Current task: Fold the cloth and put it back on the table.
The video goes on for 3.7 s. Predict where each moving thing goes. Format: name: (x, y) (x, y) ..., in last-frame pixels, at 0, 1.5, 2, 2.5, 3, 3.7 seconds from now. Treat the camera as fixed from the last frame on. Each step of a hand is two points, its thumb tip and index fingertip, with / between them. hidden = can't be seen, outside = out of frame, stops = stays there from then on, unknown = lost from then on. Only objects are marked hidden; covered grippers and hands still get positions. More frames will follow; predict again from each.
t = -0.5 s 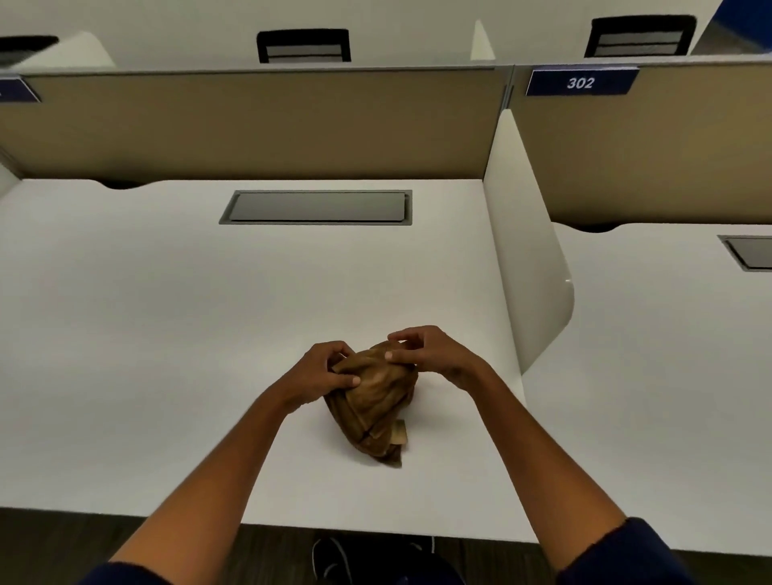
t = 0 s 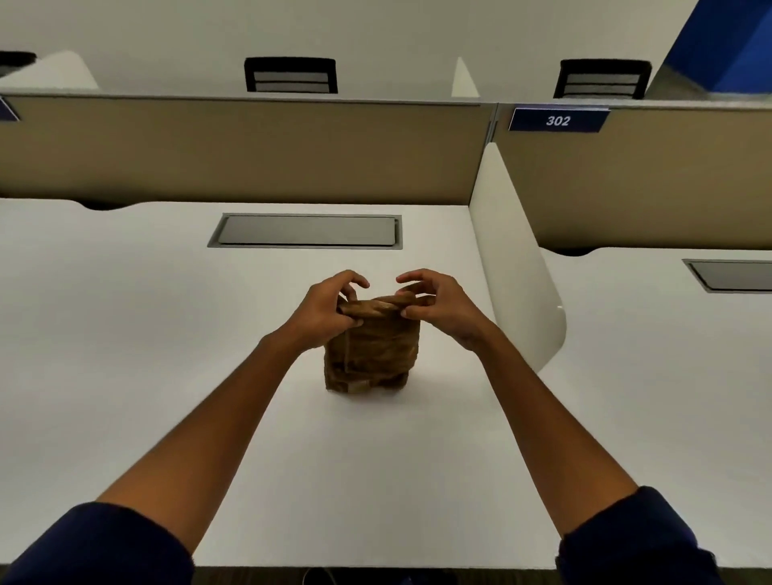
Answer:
brown cloth: (372, 345) (385, 335) (377, 334) (377, 341) (380, 356) (413, 289)
left hand: (359, 322)/(368, 290) (357, 319)/(365, 296) (369, 310)/(366, 294) (377, 321)/(369, 326) (372, 339)/(360, 351) (401, 278)/(399, 290)
right hand: (403, 314)/(397, 283) (411, 322)/(414, 294) (378, 326)/(392, 304) (389, 335)/(402, 312) (386, 366)/(387, 374) (420, 283)/(427, 285)

